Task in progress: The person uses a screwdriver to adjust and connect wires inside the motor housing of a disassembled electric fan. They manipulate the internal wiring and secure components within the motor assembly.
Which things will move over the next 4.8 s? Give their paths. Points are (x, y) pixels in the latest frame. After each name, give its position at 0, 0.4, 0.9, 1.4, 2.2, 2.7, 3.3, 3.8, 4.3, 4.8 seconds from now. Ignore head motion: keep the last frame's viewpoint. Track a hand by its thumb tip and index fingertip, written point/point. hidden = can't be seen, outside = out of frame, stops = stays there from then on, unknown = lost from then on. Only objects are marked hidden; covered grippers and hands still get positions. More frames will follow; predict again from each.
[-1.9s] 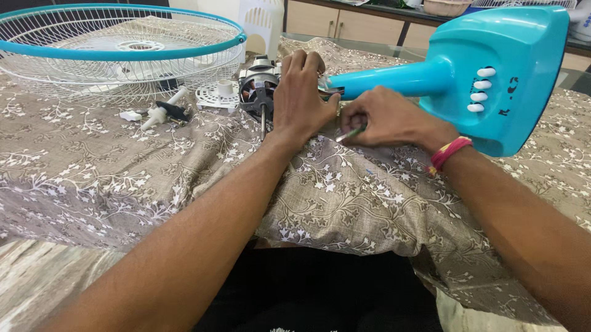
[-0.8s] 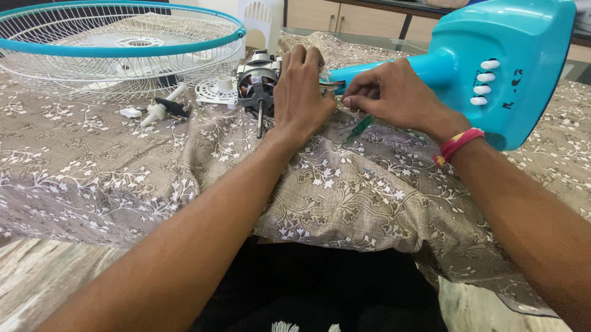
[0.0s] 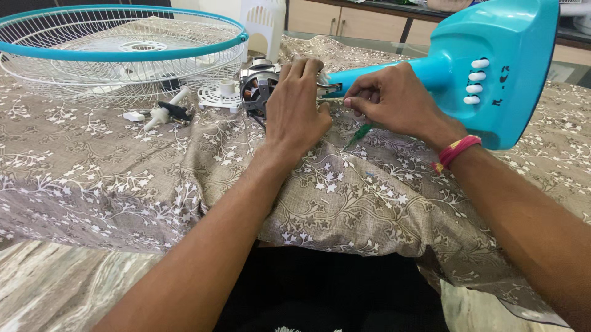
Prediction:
long metal bolt: (331, 101) (330, 99) (330, 97) (330, 98) (331, 99) (321, 85) (319, 96) (315, 103) (313, 101) (317, 105)
left hand: (320, 105)/(319, 67) (287, 86)/(277, 73) (169, 124)/(166, 113) (172, 131)/(175, 118) (196, 106)/(195, 100) (310, 89)/(310, 79) (316, 102)/(310, 99) (307, 89)/(297, 99) (305, 92)/(306, 91) (312, 103)/(305, 99)
right hand: (348, 102)/(349, 100) (344, 105)/(345, 102) (344, 109)/(346, 108) (345, 110)/(345, 110) (345, 109)/(345, 109) (332, 85)/(319, 85) (330, 87)/(325, 97) (332, 92)/(322, 92) (326, 98)/(319, 104) (330, 93)/(324, 98)

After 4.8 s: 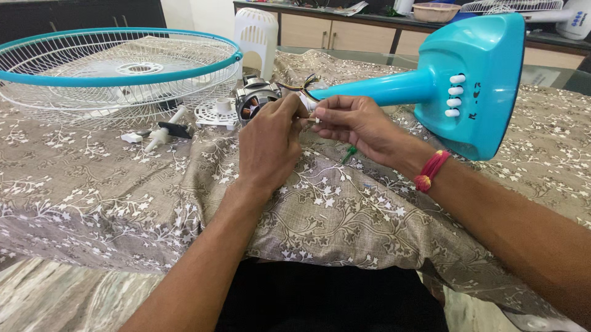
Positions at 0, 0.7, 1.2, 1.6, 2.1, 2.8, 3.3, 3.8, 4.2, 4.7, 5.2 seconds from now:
long metal bolt: (309, 120) (309, 118) (309, 119) (306, 122) (305, 122) (305, 124) (302, 126) (300, 125) (298, 123) (303, 125) (328, 72)
left hand: (304, 119)/(297, 115) (296, 121)/(294, 118) (299, 120)/(295, 119) (295, 122)/(293, 123) (295, 120)/(291, 125) (296, 120)/(292, 125) (294, 117)/(289, 126) (292, 119)/(290, 115) (293, 126)/(294, 120) (302, 129)/(299, 111) (290, 119)/(288, 108)
right hand: (321, 108)/(316, 112) (324, 107)/(317, 111) (318, 111)/(316, 128) (324, 116)/(315, 112) (325, 115)/(320, 110) (321, 110)/(313, 126) (318, 124)/(312, 117) (318, 150)/(317, 142) (307, 143)/(307, 116) (310, 130)/(305, 106) (327, 59)/(326, 54)

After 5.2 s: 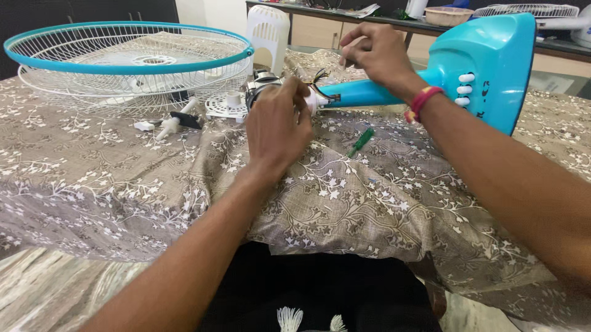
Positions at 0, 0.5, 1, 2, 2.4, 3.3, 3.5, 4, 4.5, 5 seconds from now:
teal fan stand with base: (450, 81) (450, 81) (458, 82) (471, 83) (471, 83) (446, 76) (446, 75) (443, 72) (439, 71) (443, 75)
metal fan motor: (260, 90) (262, 96) (261, 93) (260, 93) (260, 92) (256, 98) (255, 98) (254, 97) (269, 116) (272, 102)
long metal bolt: (344, 63) (337, 68) (330, 74) (337, 73) (337, 72) (347, 57) (350, 53) (353, 131) (355, 91) (358, 90)
left hand: (305, 107)/(304, 96) (311, 110)/(317, 62) (304, 90)/(314, 85) (310, 107)/(320, 81) (310, 105)/(320, 81) (306, 108)/(317, 84) (306, 108)/(315, 82) (306, 107)/(314, 80) (336, 88)/(303, 93) (322, 83)/(301, 95)
right hand: (344, 50)/(344, 45) (336, 67)/(335, 63) (332, 67)/(336, 61) (339, 65)/(340, 59) (335, 63)/(342, 56) (341, 31)/(353, 36) (357, 32)/(365, 41) (355, 123)/(347, 132) (354, 98)/(354, 98) (357, 98)/(354, 98)

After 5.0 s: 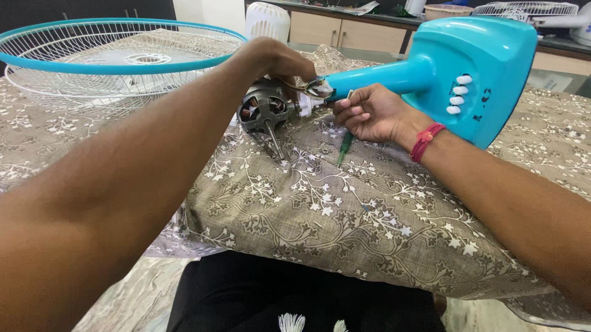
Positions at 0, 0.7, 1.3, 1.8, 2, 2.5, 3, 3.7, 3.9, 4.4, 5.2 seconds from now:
teal fan stand with base: (436, 77) (422, 45) (416, 43) (414, 42) (411, 41) (409, 41) (409, 42) (409, 43) (408, 42) (405, 45) (413, 55)
metal fan motor: (265, 106) (252, 104) (245, 102) (244, 101) (244, 100) (247, 103) (246, 103) (245, 104) (246, 104) (245, 102) (268, 113)
long metal bolt: (350, 94) (358, 71) (358, 70) (336, 89) (324, 90) (323, 64) (317, 61) hidden hidden hidden hidden
left hand: (314, 87)/(294, 99) (308, 96)/(302, 48) (322, 86)/(298, 51) (322, 85)/(311, 51) (321, 85)/(308, 54) (323, 86)/(306, 56) (324, 86)/(307, 56) (318, 82)/(306, 57) (316, 80)/(304, 56) (322, 85)/(305, 55) (315, 67)/(309, 69)
right hand: (349, 102)/(347, 101) (359, 77)/(360, 73) (360, 70)/(364, 74) (339, 84)/(332, 89) (329, 97)/(330, 102) (330, 67)/(332, 54) (320, 59)/(321, 52) (312, 70)/(313, 65) (309, 75)/(315, 67) (346, 64)/(340, 79) (335, 72)/(332, 83)

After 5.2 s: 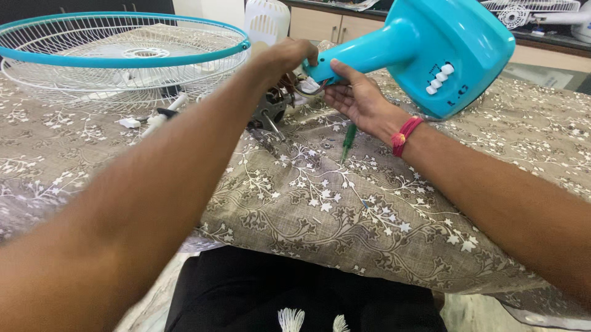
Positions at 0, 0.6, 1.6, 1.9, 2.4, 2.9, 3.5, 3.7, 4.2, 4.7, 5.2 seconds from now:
green screwdriver: (348, 141) (348, 141) (348, 141) (348, 141) (348, 141) (348, 141) (348, 141) (361, 142) (360, 40) (349, 48) (334, 53)
teal fan stand with base: (416, 49) (409, 55) (411, 58) (412, 58) (413, 58) (413, 58) (422, 54) (419, 51) (433, 53) (429, 58) (421, 59)
metal fan motor: (268, 107) (265, 107) (259, 106) stops
left hand: (315, 60)/(309, 62) (313, 66)/(300, 69) (318, 73)/(307, 78) (318, 73)/(307, 75) (318, 72)/(309, 81) (304, 72)/(308, 79) (322, 64)/(319, 75) (324, 67)/(316, 78) (324, 68)/(316, 82) stops
right hand: (336, 65)/(333, 76) (328, 146)/(323, 139) (335, 97)/(327, 94) (333, 100)/(324, 97) (342, 97)/(324, 94) (342, 89)/(321, 91) (345, 119)/(367, 124) (341, 134)/(352, 123) (367, 14)/(363, 2) (351, 23)/(348, 11) (329, 24)/(335, 16)

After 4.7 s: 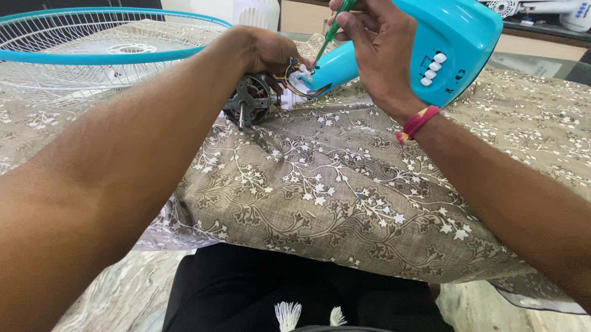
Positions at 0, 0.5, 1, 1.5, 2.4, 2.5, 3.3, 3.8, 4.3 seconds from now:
green screwdriver: (331, 32) (317, 39) (314, 32) (313, 29) (311, 26) (313, 26) stops
teal fan stand with base: (420, 48) (413, 50) (408, 46) stops
right hand: (340, 13)/outside (317, 14)/(323, 5) (305, 15)/(320, 12) (304, 9)/(329, 12) (314, 5)/(319, 6) (305, 8)/(328, 7) (322, 2)/(323, 5) (318, 3)/(316, 13) (327, 4)/(323, 13)

